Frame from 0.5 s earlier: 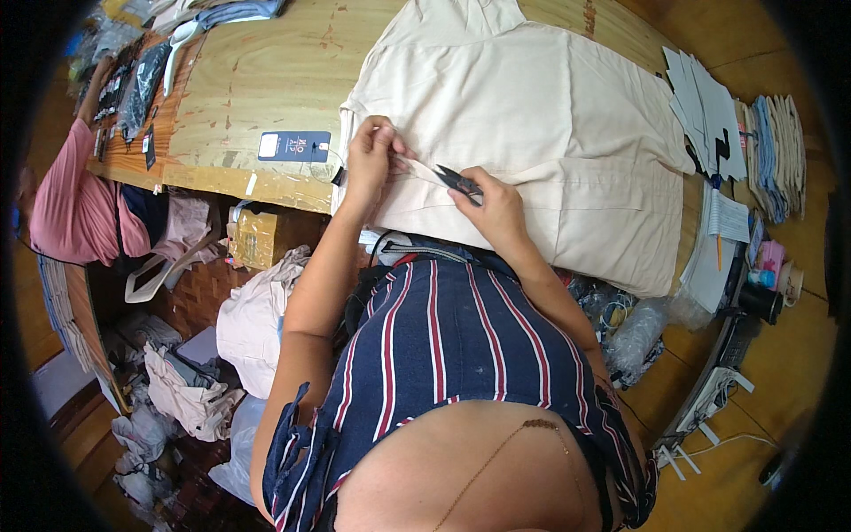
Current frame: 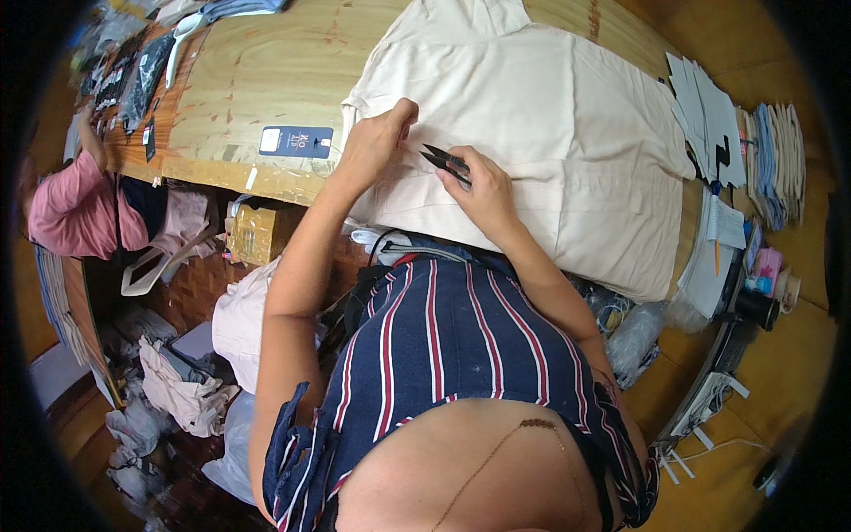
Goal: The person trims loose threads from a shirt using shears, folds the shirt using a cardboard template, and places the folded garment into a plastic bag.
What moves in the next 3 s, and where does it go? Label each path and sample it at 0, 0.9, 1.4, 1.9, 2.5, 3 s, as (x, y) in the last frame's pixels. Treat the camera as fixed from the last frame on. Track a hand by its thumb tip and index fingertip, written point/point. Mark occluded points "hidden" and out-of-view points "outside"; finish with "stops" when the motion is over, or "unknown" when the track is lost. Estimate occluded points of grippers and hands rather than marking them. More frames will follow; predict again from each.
black thread shears: (448, 164) (406, 176) (455, 154) (453, 138) (486, 131) (477, 127)
left hand: (402, 131)/(408, 116) (407, 70)/(411, 82) (384, 89)/(396, 97) (388, 84)/(399, 94) (371, 141)/(371, 137) (349, 157)/(346, 152)
right hand: (442, 170)/(455, 153) (428, 163)/(427, 163) (439, 162)/(450, 146) (441, 147)/(454, 132) (476, 131)/(490, 127) (470, 131)/(484, 124)

